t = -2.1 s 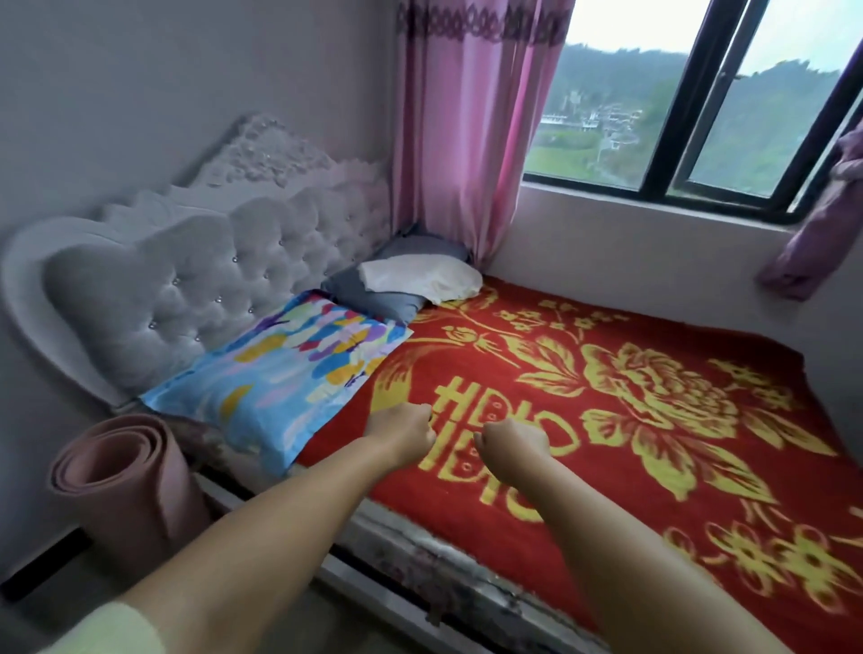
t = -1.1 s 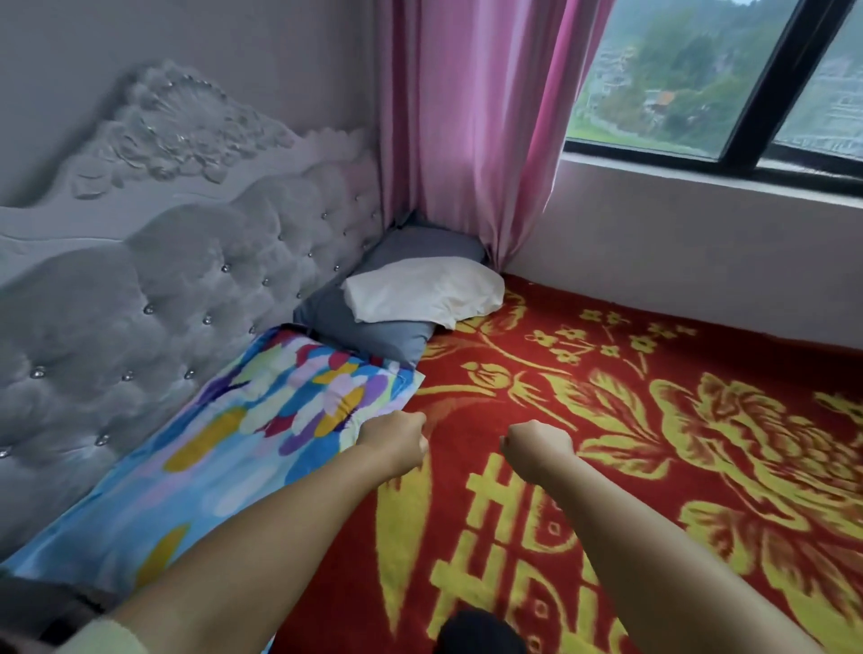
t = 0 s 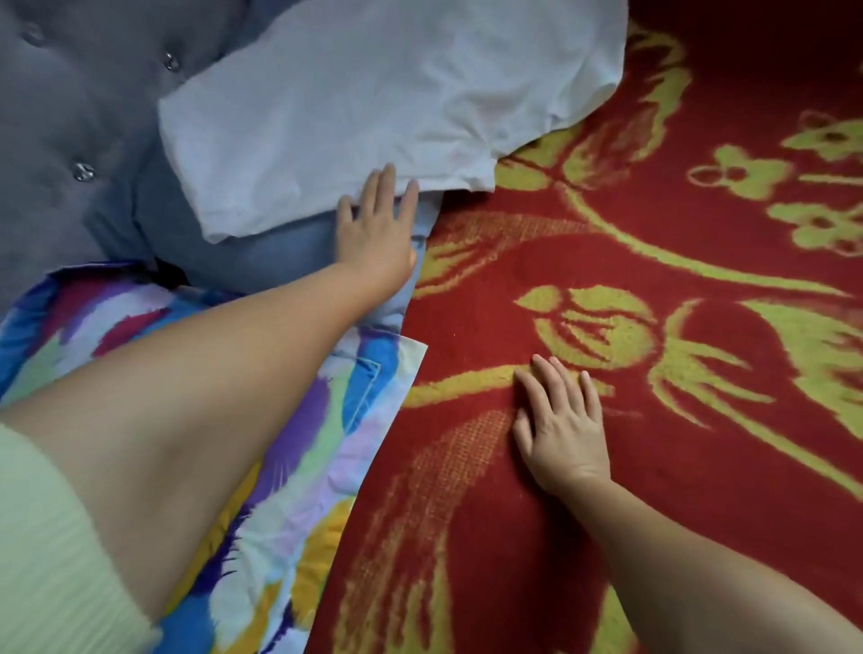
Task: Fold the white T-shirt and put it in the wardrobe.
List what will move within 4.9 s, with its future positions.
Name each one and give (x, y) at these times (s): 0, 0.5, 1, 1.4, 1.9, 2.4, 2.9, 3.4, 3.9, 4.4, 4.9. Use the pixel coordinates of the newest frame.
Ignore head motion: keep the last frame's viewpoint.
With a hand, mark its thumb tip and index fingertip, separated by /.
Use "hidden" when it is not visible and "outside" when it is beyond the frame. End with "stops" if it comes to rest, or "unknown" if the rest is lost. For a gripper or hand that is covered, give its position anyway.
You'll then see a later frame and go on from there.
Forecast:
white T-shirt: (398, 108) (403, 154) (344, 489) hidden hidden hidden hidden hidden hidden hidden hidden
left hand: (407, 244)/(407, 176) (426, 268)/(426, 275) (356, 601)/(332, 646) unknown
right hand: (521, 410)/(523, 373) (522, 407)/(525, 373) (473, 549)/(468, 482) unknown

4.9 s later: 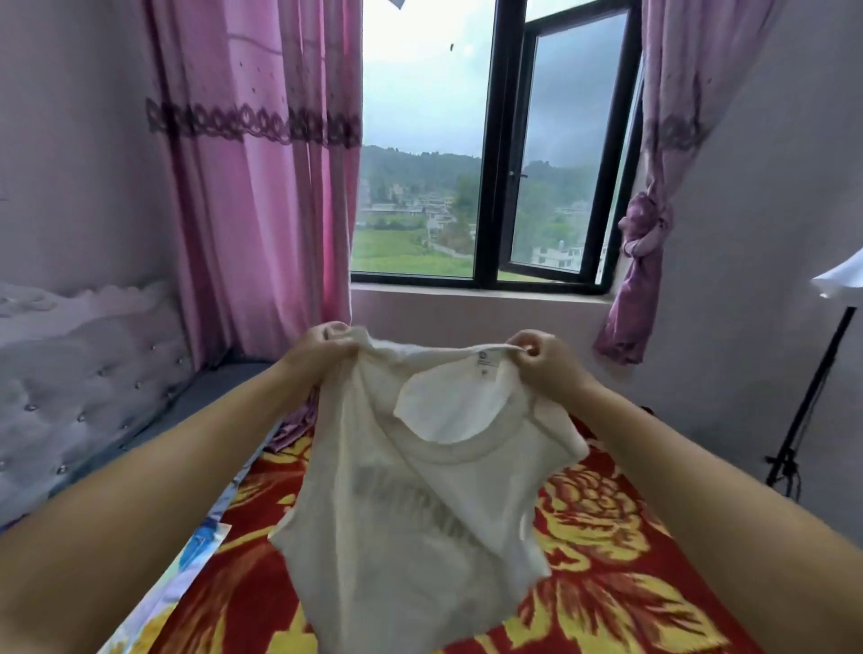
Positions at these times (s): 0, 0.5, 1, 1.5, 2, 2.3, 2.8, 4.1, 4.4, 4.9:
white T-shirt: (425, 499) (510, 505) (501, 506) (478, 520) (495, 494) (497, 494) (505, 471) (450, 564) outside (447, 616)
left hand: (367, 345)/(364, 339) (455, 359)/(463, 368) (418, 318)/(402, 338) (387, 384)/(383, 376) (451, 346)/(449, 360) (486, 313)/(506, 326) (468, 311)/(468, 306) outside outside (414, 637)/(409, 641)
right hand: (507, 349)/(501, 356) (512, 309)/(506, 313) (591, 332)/(608, 356) (601, 369)/(601, 376) (553, 325)/(553, 346) (469, 319)/(467, 327) (550, 318)/(522, 312) outside/(504, 652) outside (484, 651)/(473, 651)

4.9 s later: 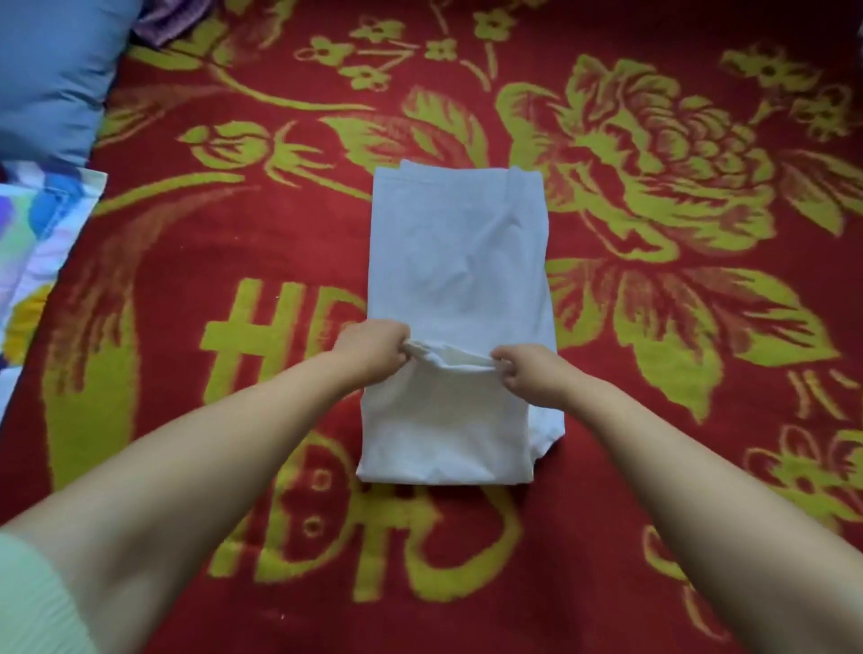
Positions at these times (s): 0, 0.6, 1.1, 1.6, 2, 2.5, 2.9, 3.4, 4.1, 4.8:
white T-shirt: (456, 324) (460, 317) (450, 425) (449, 397) (449, 396) (449, 410) (447, 459) (440, 425) stops
left hand: (404, 347)/(397, 350) (386, 451)/(426, 414) (365, 489)/(380, 503) (428, 465)/(418, 426) (423, 494)/(415, 432) (368, 518)/(425, 468) (346, 446)/(375, 456) (425, 413)/(420, 373) (401, 463)/(388, 429) (382, 479)/(414, 424)
right hand: (507, 367)/(489, 361) (502, 451)/(465, 415) (526, 491)/(509, 497) (476, 478)/(472, 427) (484, 491)/(480, 437) (527, 500)/(470, 468) (526, 407)/(493, 412) (436, 411)/(432, 374) (446, 441)/(443, 406) (481, 459)/(455, 413)

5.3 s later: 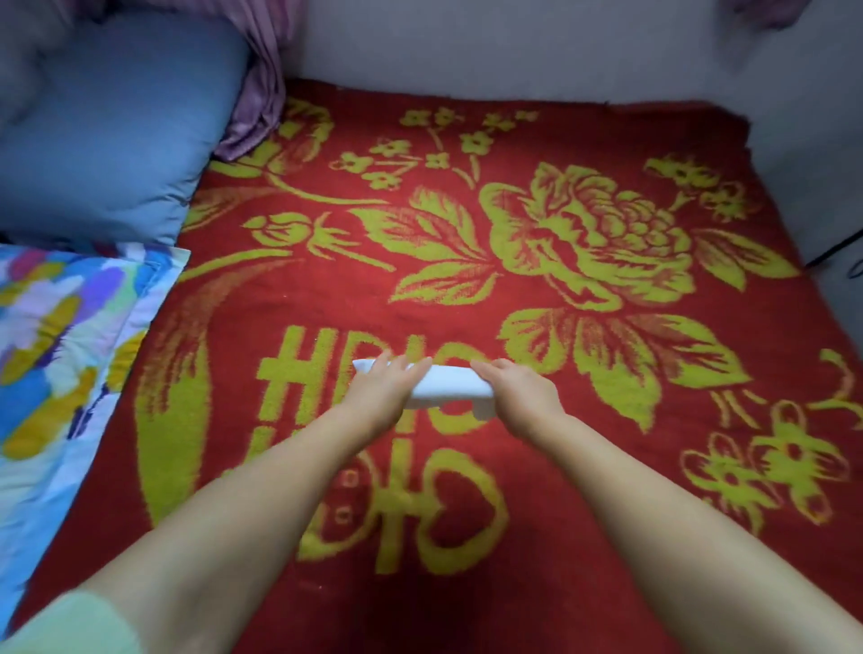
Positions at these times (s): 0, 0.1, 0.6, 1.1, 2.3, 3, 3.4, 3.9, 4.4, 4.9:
white T-shirt: (438, 383) (451, 360) (584, 259) (386, 393) hidden hidden hidden hidden outside outside
left hand: (389, 385)/(425, 350) (395, 358)/(436, 322) (484, 244)/(557, 189) (248, 446)/(289, 310) unknown
right hand: (492, 398)/(472, 360) (510, 380)/(487, 340) (668, 302)/(638, 232) (484, 336)/(385, 290) unknown

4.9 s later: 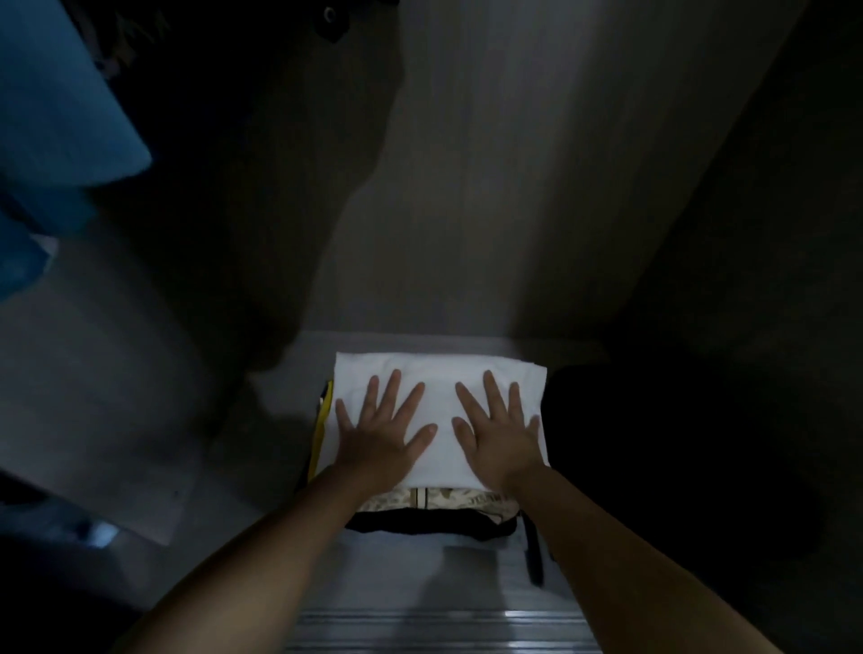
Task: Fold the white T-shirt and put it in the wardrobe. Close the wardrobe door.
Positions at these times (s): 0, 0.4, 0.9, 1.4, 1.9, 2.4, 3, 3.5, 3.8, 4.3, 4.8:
left hand: (432, 426)/(419, 381) (469, 330)/(450, 350) unknown
right hand: (456, 419)/(460, 384) (531, 346)/(535, 361) unknown

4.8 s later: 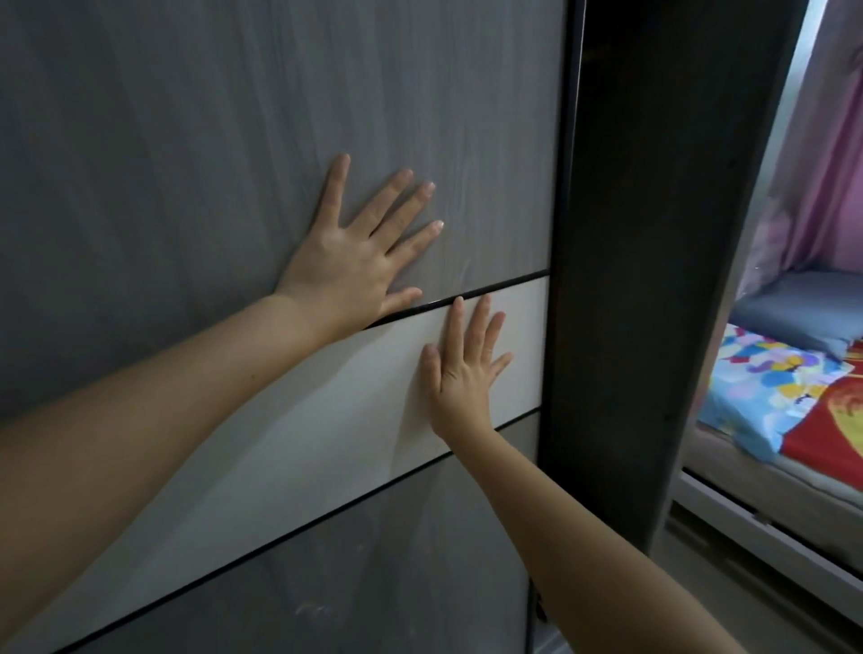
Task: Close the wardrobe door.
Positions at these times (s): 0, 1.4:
gray sliding wardrobe door with white stripe: (283, 344) (558, 258)
left hand: (423, 287)/(439, 213) (664, 221)/(685, 167)
right hand: (429, 341)/(460, 295) (643, 271)/(669, 235)

